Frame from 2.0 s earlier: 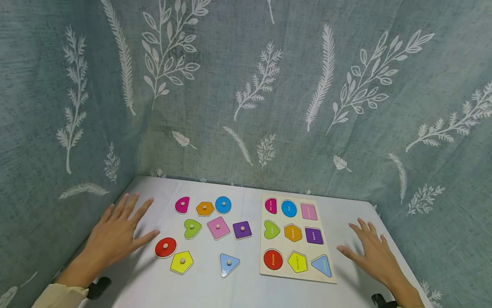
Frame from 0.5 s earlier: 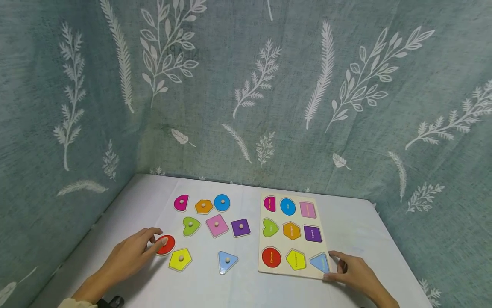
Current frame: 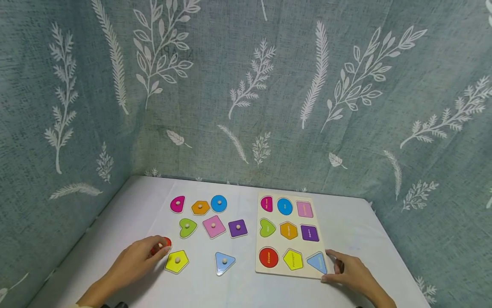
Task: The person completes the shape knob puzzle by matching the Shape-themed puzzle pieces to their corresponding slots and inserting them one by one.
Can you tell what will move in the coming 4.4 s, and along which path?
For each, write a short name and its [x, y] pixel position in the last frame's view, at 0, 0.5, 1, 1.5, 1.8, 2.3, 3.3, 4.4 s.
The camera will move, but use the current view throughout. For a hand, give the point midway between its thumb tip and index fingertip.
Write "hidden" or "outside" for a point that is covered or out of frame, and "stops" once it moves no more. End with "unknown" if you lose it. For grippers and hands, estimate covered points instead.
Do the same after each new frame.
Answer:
red circle puzzle piece: [162, 246] [162, 246] [162, 246] [161, 246] [161, 246] [162, 245] [183, 240] [206, 242]
left hand: [165, 247] [168, 252] [158, 247] [158, 246] [157, 245] [157, 245] [178, 239] [201, 241]

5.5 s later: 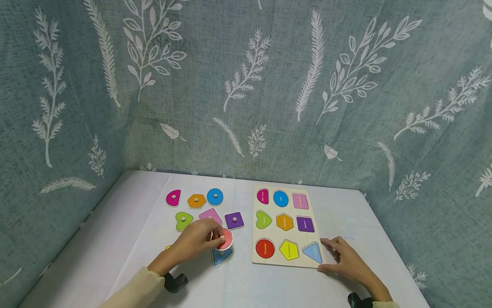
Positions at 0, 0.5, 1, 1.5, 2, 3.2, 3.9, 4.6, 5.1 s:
red circle puzzle piece: [223, 240] [236, 241] [251, 244] [263, 246] stops
left hand: [218, 239] [232, 241] [244, 244] [258, 246] [264, 247] [260, 250] [234, 239] [193, 241] [177, 251]

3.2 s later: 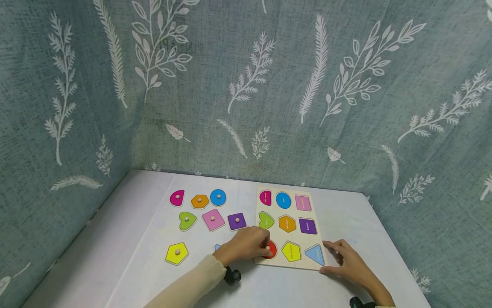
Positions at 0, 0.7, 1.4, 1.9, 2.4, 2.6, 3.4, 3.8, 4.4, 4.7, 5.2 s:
yellow pentagon puzzle piece: [177, 253] [177, 253] [177, 253] [177, 253] [177, 253] [180, 253] [179, 254] [178, 253] [183, 249] [190, 246] [197, 244]
left hand: [263, 250] [237, 239] [196, 240] [180, 250] [177, 256] [175, 253] [173, 252] [172, 251] [178, 247] [183, 244] [190, 242]

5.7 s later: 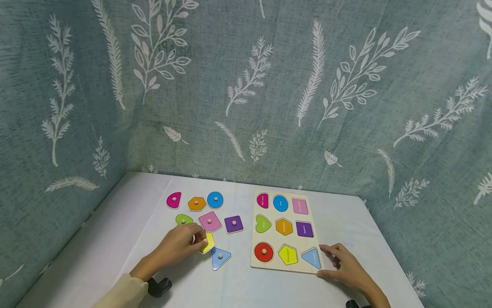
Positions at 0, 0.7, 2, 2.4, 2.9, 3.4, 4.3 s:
yellow pentagon puzzle piece: [206, 243] [224, 246] [265, 247] [275, 249] [283, 251] [288, 255] [290, 256]
left hand: [199, 241] [218, 245] [258, 245] [269, 246] [276, 250] [280, 251] [283, 253]

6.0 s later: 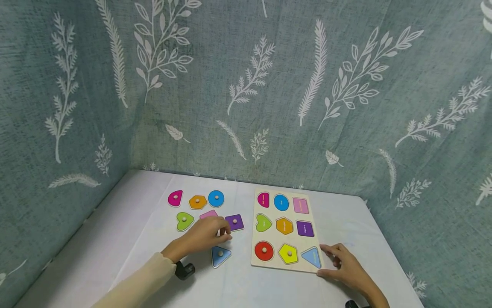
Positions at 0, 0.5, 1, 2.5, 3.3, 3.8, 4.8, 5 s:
light blue triangle puzzle piece: [220, 256] [220, 256] [221, 256] [220, 256] [231, 245] [246, 241] [279, 248] [285, 250]
left hand: [225, 237] [213, 248] [213, 253] [216, 254] [225, 244] [240, 240] [272, 245] [278, 246]

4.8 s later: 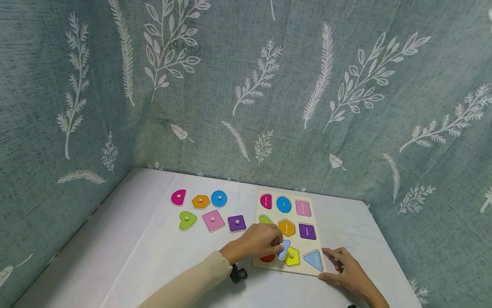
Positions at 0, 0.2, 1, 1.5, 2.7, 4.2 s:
light blue triangle puzzle piece: [283, 249] [289, 251] [300, 253] [308, 254] [317, 259] [314, 258]
left hand: [275, 246] [281, 247] [292, 250] [299, 251] [307, 256] [255, 227]

